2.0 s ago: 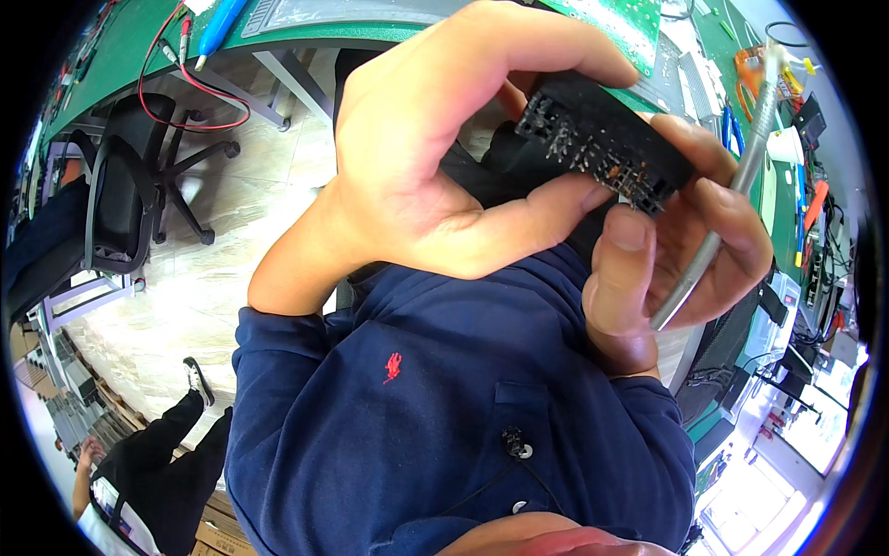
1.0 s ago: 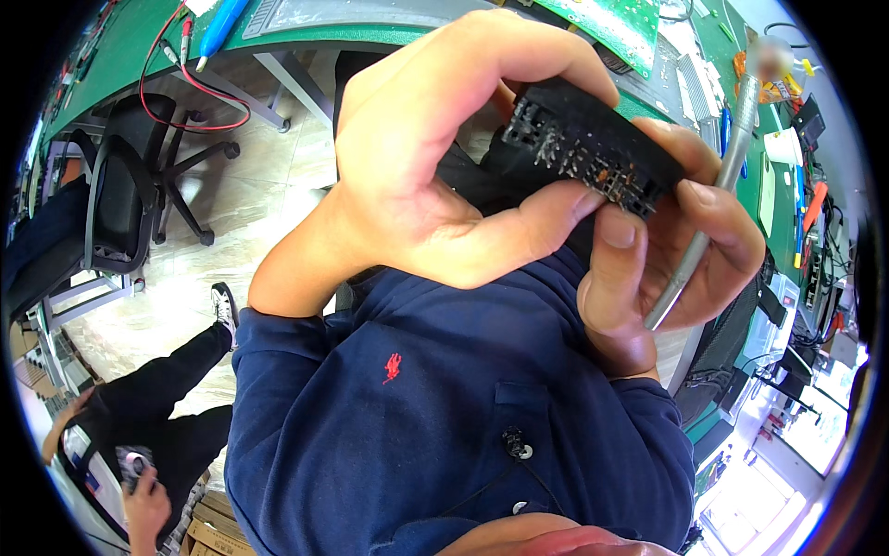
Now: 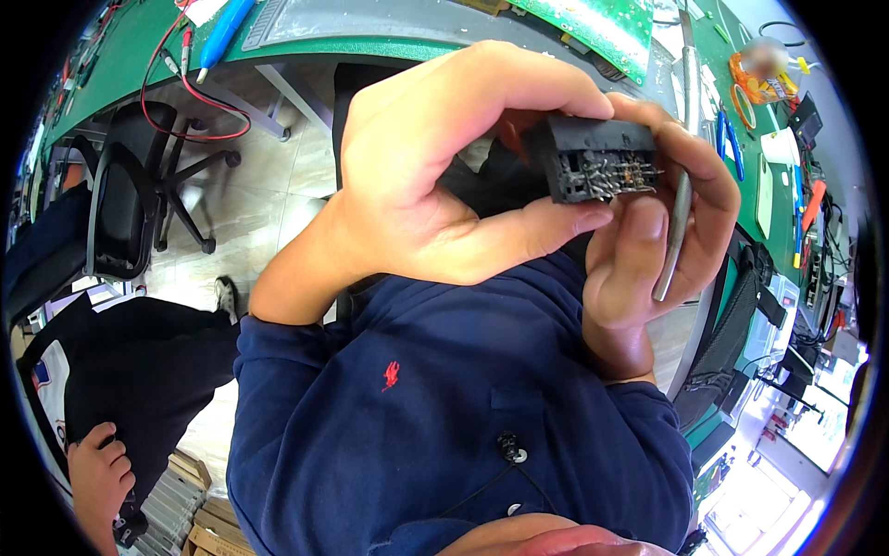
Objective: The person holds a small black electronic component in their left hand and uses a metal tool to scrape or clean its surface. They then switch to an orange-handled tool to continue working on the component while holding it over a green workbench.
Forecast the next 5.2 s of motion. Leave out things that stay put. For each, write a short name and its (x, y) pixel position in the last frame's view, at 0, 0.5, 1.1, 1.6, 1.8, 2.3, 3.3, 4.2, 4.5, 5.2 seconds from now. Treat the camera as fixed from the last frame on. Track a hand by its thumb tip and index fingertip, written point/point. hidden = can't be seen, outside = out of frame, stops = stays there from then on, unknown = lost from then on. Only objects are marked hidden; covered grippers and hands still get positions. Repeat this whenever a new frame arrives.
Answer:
black multi-pin connector: (600, 158) (596, 139) (562, 119) (549, 83) (550, 84) (559, 89) (577, 94) stops
slim silver metal tool: (685, 160) (731, 153) (743, 162) (706, 110) (691, 88) (681, 83) (658, 74) stops
left hand: (549, 200)/(574, 79) (573, 169)/(586, 87) (540, 140)/(542, 63) (529, 117)/(526, 36) (536, 128)/(529, 43) (548, 134)/(538, 53) (562, 136)/(564, 53) (567, 136)/(574, 57) unknown
right hand: (640, 202)/(684, 117) (597, 161)/(665, 117) (615, 168)/(683, 122) (681, 101)/(686, 91) (662, 92)/(673, 80) (653, 96)/(668, 81) outside stops

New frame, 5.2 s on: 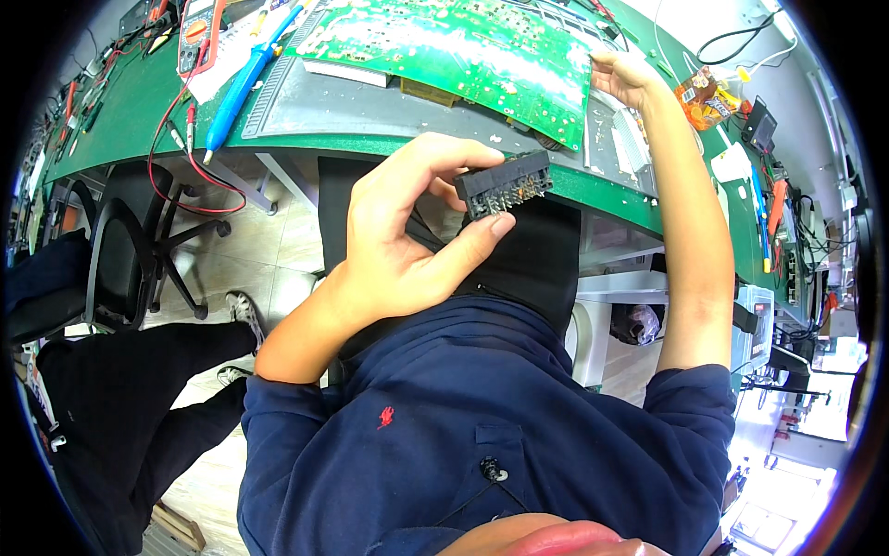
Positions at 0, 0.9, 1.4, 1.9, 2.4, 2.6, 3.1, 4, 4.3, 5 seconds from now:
black multi-pin connector: (503, 185) (502, 186) (503, 186) (504, 185) (509, 195) (509, 192) (512, 190) (488, 201) (501, 205) (503, 204)
left hand: (500, 216)/(495, 157) (499, 217)/(494, 158) (500, 216)/(495, 157) (482, 226)/(478, 146) (482, 236)/(481, 153) (481, 231)/(477, 148) (482, 241)/(472, 144) (484, 264)/(455, 126) (488, 266)/(460, 134) (485, 263)/(461, 132)

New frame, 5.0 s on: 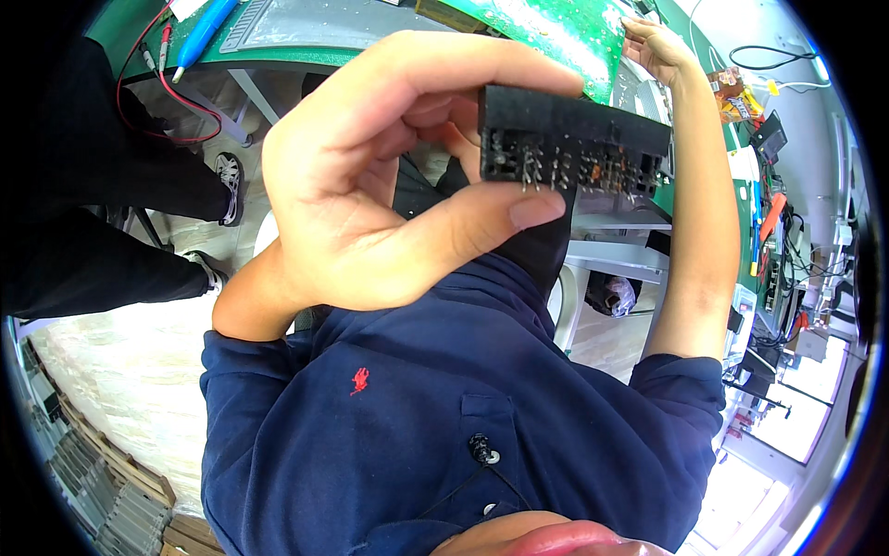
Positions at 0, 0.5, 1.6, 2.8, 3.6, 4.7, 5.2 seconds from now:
black multi-pin connector: (575, 140) (566, 120) (543, 90) (542, 83) (540, 84) (492, 80) (489, 63)
left hand: (536, 212)/(532, 39) (563, 205)/(521, 30) (537, 126)/(525, 22) (518, 132)/(513, 31) (518, 128)/(518, 30) (496, 126)/(476, 60) (501, 125)/(452, 33)
right hand: (623, 19)/(617, 16) (622, 20)/(616, 15) (624, 20)/(618, 19) (623, 18)/(619, 12) (670, 3)/outside (659, 130)/(677, 121) (651, 133)/(665, 115)

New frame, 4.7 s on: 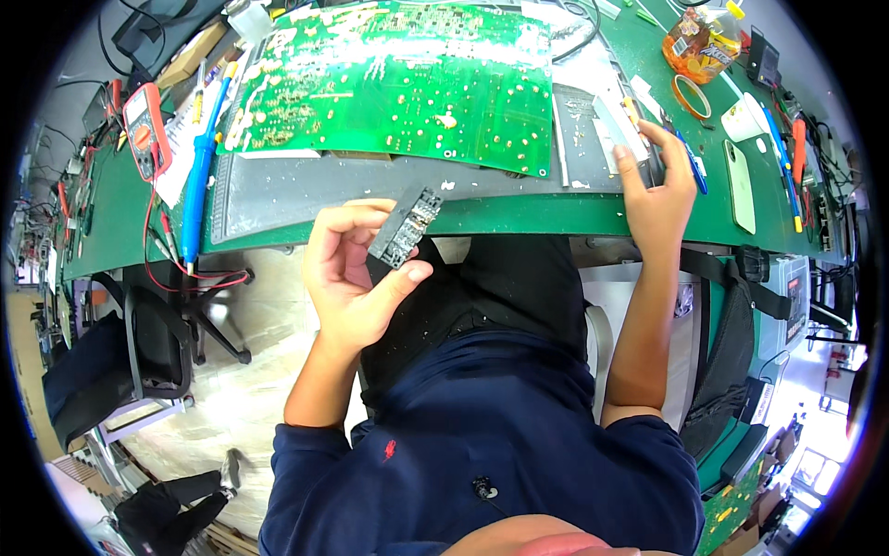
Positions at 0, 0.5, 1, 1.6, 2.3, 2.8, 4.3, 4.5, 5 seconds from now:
black multi-pin connector: (406, 227) (365, 259) (345, 316) (331, 339) (300, 324) (300, 298) (265, 285) stops
left hand: (426, 267)/(382, 217) (396, 310)/(327, 244) (369, 413)/(303, 273) (286, 389)/(304, 270) (284, 386)/(253, 270) (271, 345)/(264, 253) (260, 324)/(229, 266) (262, 323)/(238, 283) (265, 327)/(260, 305)
right hand: (629, 149)/(646, 127) (622, 157)/(628, 129) (618, 151)/(633, 127) (615, 148)/(635, 124) (621, 135)/(642, 121) (626, 128)/(641, 122) (614, 138)/(641, 117) (625, 131)/(644, 119) (598, 182)/(598, 168)

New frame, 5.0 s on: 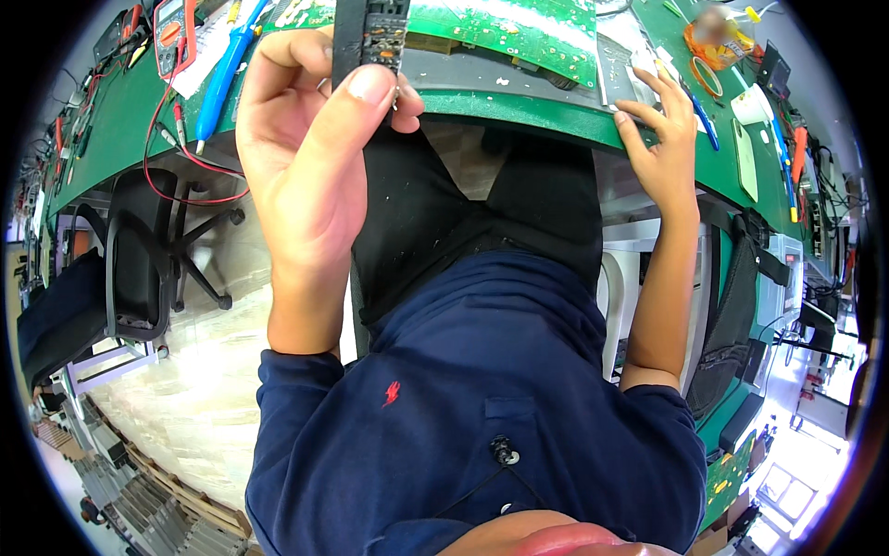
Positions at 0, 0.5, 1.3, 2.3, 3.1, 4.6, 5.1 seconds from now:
black multi-pin connector: (369, 44) (385, 42) (423, 60) (467, 77) (454, 86) (417, 133) (419, 155)
left hand: (354, 82)/(347, 70) (363, 85)/(356, 67) (406, 81)/(388, 6) (471, 97)/(479, 36) (390, 72)/outside (436, 179)/(415, 41) (434, 198)/(410, 76)
right hand: (630, 112)/(630, 101) (618, 108)/(622, 106) (689, 148)/(698, 142) (681, 108)/(685, 97) (693, 99)/(691, 93) (689, 100)/(690, 95) unknown

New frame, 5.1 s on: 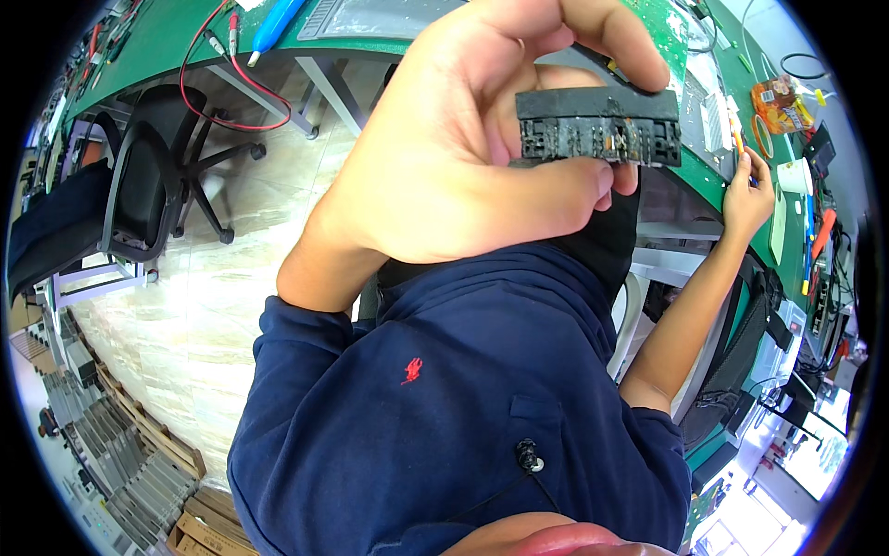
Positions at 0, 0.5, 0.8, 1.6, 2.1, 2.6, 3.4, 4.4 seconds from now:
black multi-pin connector: (597, 126) (641, 141) (644, 157) (653, 146) (652, 127) (662, 150) (660, 202) (649, 172)
left hand: (599, 176)/(610, 47) (608, 204)/(621, 80) (618, 214)/(630, 100) (630, 231)/(634, 143) (637, 243)/(639, 164) (630, 245)/(622, 170) (586, 180)/(597, 128) (594, 187)/(637, 79)

